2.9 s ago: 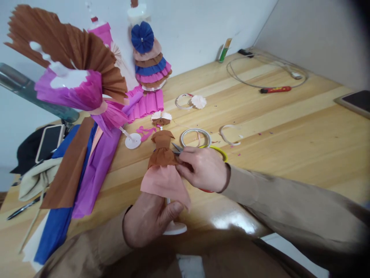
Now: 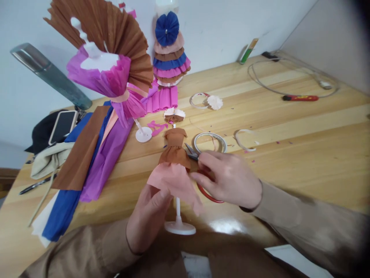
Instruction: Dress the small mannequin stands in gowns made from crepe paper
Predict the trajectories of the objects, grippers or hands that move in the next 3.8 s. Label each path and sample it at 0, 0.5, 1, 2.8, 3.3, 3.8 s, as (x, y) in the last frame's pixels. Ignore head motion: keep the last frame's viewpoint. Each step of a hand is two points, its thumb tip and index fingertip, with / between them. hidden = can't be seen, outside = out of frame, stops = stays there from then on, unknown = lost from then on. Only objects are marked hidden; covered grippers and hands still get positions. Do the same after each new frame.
small mannequin in brown and peach crepe gown: (175, 170) (177, 169) (177, 169) (175, 171) (166, 172) (175, 176)
left hand: (169, 183)/(177, 164) (182, 187)/(194, 191) (181, 186)/(184, 169) (186, 192)/(188, 173) (164, 179)/(166, 166) unknown
right hand: (195, 172)/(208, 176) (194, 163)/(197, 171) (191, 165)/(192, 171) (185, 224)/(186, 228) (168, 236)/(158, 222) (162, 257)/(158, 240)

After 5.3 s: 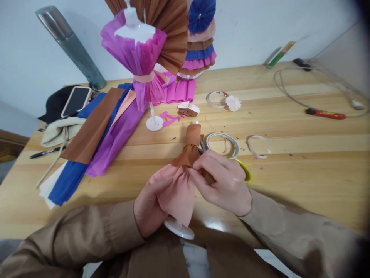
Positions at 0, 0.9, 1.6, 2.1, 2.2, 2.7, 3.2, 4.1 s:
small mannequin in brown and peach crepe gown: (182, 171) (178, 177) (173, 174) (170, 171) stops
left hand: (176, 174)/(181, 166) (165, 200)/(143, 219) (164, 157)/(163, 163) (161, 154)/(160, 160) (161, 156)/(161, 161) (164, 158)/(166, 165) (162, 155)/(161, 163) (161, 159)/(159, 165)
right hand: (193, 168)/(197, 177) (193, 156)/(195, 162) (190, 172)/(176, 168) (179, 172)/(170, 164) (177, 172)/(168, 166) (179, 170)/(171, 170) (176, 171)/(171, 172) (182, 174)/(177, 176)

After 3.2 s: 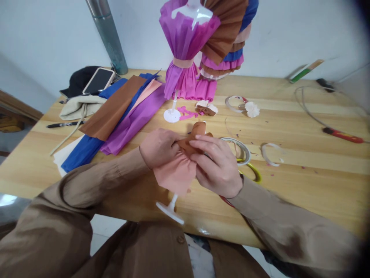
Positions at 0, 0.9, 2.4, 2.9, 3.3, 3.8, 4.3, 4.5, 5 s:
small mannequin in brown and peach crepe gown: (184, 160) (183, 160) (181, 160) (181, 161) (187, 162) (187, 163) (189, 163) (189, 165) (190, 166)
left hand: (179, 143)/(176, 151) (177, 147)/(172, 153) (179, 149)/(169, 156) (181, 156)/(167, 168) (177, 199)/(201, 210) (187, 160)/(195, 156) (192, 165)/(193, 157) (204, 177)/(201, 164) (203, 171)/(203, 164)
right hand: (193, 159)/(188, 159) (200, 162)/(195, 163) (189, 155)/(189, 155) (193, 153)/(189, 152) (197, 155)/(192, 155) (197, 157)/(191, 153) (204, 152)/(194, 149) (202, 151)/(197, 151) (206, 157)/(198, 150)

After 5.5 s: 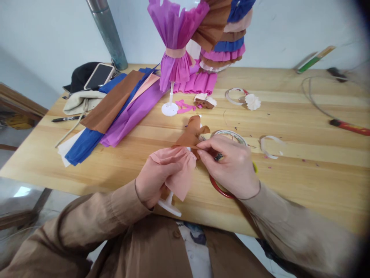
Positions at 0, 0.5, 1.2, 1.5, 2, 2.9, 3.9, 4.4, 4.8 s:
left hand: (193, 163)/(192, 151) (195, 157)/(190, 154) (195, 157)/(186, 154) (197, 163)/(187, 158) (199, 162)/(192, 156) (188, 149)/(189, 150) (186, 146)/(182, 155) (189, 145)/(200, 140) (189, 149)/(191, 153)
right hand: (203, 148)/(198, 153) (198, 153)/(193, 158) (197, 158)/(191, 160) (201, 156)/(194, 158) (203, 155)/(197, 156) (206, 149)/(198, 138) (219, 157)/(204, 128) (207, 154)/(197, 134) (201, 158)/(191, 136)

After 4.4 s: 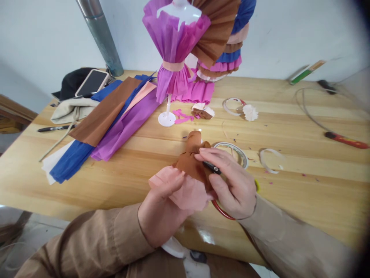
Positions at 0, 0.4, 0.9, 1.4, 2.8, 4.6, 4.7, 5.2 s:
small mannequin in brown and peach crepe gown: (186, 176) (187, 177) (184, 178) (184, 177) (181, 178) (211, 159) (220, 161) (234, 148)
left hand: (189, 169)/(201, 163) (189, 173)/(191, 178) (188, 184)/(193, 171) (173, 172)/(180, 171) (182, 194)/(181, 190) (185, 183)/(192, 182) (186, 183)/(196, 184) (177, 160)/(177, 155)
right hand: (209, 175)/(198, 154) (202, 179)/(191, 155) (199, 184)/(187, 164) (207, 179)/(197, 172) (197, 190)/(210, 198) (262, 148)/(227, 135) (262, 146)/(231, 139) (265, 115)/(242, 110)

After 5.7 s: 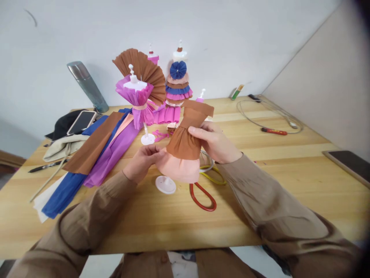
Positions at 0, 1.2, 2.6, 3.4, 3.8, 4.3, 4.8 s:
small mannequin in brown and peach crepe gown: (183, 151) (185, 155) (158, 167) (160, 167) stops
left hand: (170, 151)/(165, 156) (175, 189)/(165, 159) (156, 171)/(160, 172) (157, 166)/(159, 164) (155, 163)/(154, 156) (156, 157)/(151, 159) (153, 163)/(151, 160)
right hand: (186, 128)/(181, 127) (177, 129)/(184, 140) (171, 164)/(173, 164) (166, 155)/(168, 157) (164, 153)/(167, 156) (165, 157)/(165, 157) (166, 161)/(164, 155)

